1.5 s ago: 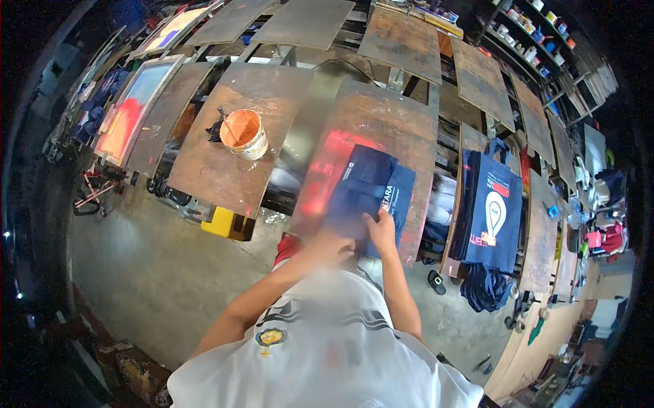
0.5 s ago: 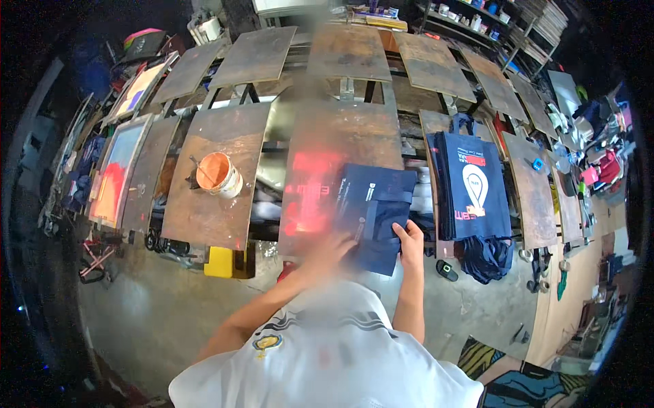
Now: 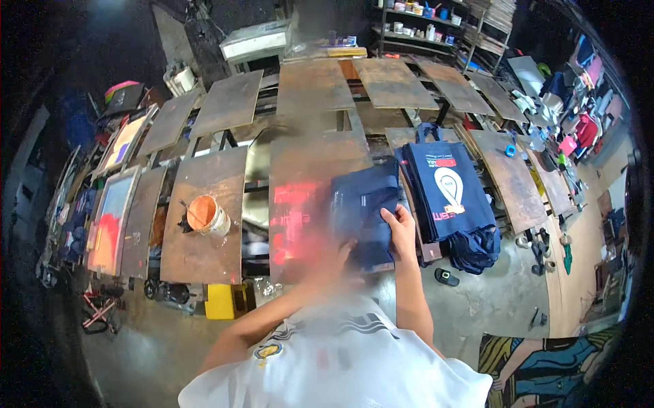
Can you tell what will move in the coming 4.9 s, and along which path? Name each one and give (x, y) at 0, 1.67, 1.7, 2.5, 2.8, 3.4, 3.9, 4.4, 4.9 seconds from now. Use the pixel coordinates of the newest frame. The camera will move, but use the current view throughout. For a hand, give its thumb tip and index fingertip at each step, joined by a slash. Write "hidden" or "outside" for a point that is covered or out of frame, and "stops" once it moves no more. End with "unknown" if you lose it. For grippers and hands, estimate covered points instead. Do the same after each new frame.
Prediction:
navy printed tote bag: (365, 216) (273, 267) (269, 272) (194, 386) (161, 376) (118, 348) (103, 346) (92, 348) (89, 340)
left hand: (358, 280)/(350, 241) (222, 280)/(220, 266) (219, 286)/(215, 272) (174, 397)/(151, 382) (149, 395)/(129, 381) (115, 372)/(109, 368) (97, 361)/(94, 358) (92, 364)/(88, 361) (89, 356)/(88, 354)
right hand: (382, 212)/(384, 208) (336, 241)/(340, 222) (331, 245)/(336, 225) (207, 348)/(203, 333) (170, 333)/(167, 322) (125, 319)/(119, 307) (106, 324)/(98, 311) (91, 325)/(88, 319) (82, 309)/(81, 304)

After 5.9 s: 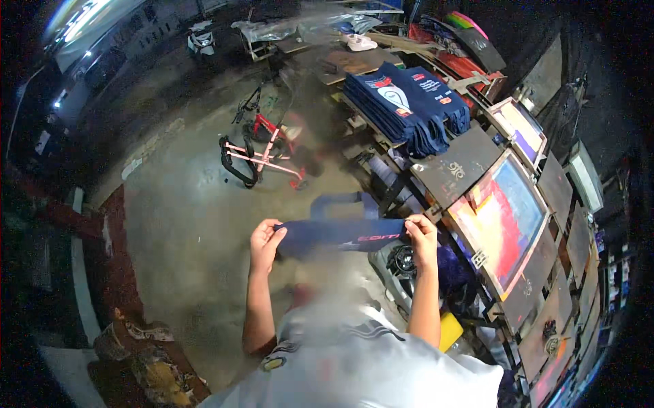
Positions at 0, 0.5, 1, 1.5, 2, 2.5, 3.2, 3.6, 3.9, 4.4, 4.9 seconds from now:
navy printed tote bag: (340, 234) (300, 211) (308, 185) (357, 148) (388, 139) (426, 126) (422, 56) (384, 22) (377, 23) (410, 46) (402, 100)
left hand: (283, 230)/(280, 224) (252, 189)/(251, 183) (264, 165)/(263, 160) (316, 120)/(316, 116) (354, 110)/(354, 108) (384, 115)/(393, 118) (396, 63)/(394, 65) (354, 32)/(349, 37) (345, 26)/(342, 32) (414, 21)/(414, 13) (372, 85)/(373, 73)
right hand: (407, 224)/(406, 222) (370, 202)/(367, 205) (371, 169)/(368, 174) (414, 149)/(413, 148) (434, 154)/(435, 150) (469, 118)/(468, 117) (448, 17)/(449, 17) (415, 5)/(415, 3) (421, 18)/(422, 16) (445, 81)/(446, 82) (418, 136)/(419, 138)

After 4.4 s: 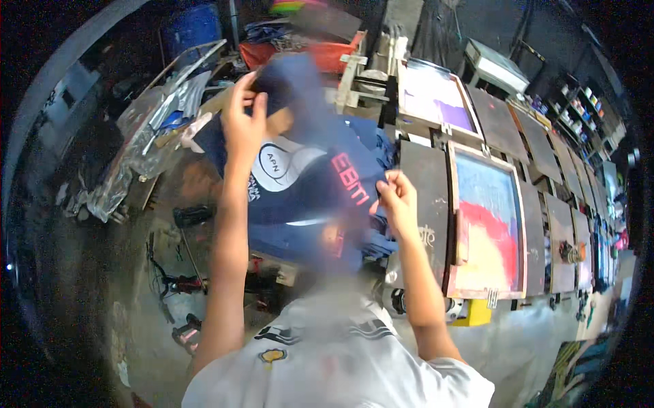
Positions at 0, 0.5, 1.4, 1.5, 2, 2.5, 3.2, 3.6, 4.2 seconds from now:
navy printed tote bag: (289, 158) (305, 217) (305, 216) (308, 215) (302, 221) (306, 223) stops
left hand: (263, 96)/(254, 76) (266, 219)/(254, 201) (265, 207)/(265, 193) (260, 198)/(260, 185) (237, 228)/(233, 221) (331, 242)/(327, 215) (333, 242)/(326, 215) unknown
right hand: (379, 184)/(381, 182) (370, 254)/(372, 251) (365, 265)/(362, 262) (364, 261)/(361, 258) (351, 262)/(362, 265) (351, 263)/(362, 269) (396, 231)/(401, 230) (420, 233)/(431, 231) (378, 226)/(382, 218)

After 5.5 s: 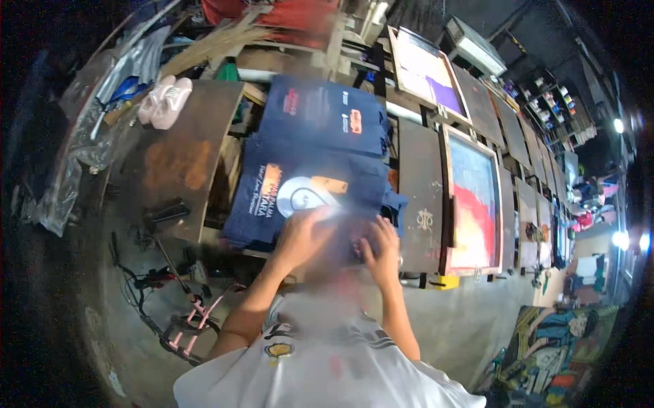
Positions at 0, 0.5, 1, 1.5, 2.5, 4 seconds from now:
navy printed tote bag: (307, 202) (310, 201) (287, 178) (287, 178) (287, 178) hidden
left hand: (331, 226)/(328, 209) (311, 234)/(310, 221) (462, 282)/(467, 270) (503, 336)/(503, 338) (535, 320)/(531, 322) (547, 277)/(545, 279)
right hand: (366, 241)/(373, 223) (354, 248)/(366, 228) (476, 304)/(483, 293) (502, 344)/(506, 340) (528, 313)/(526, 314) (553, 290)/(551, 290)

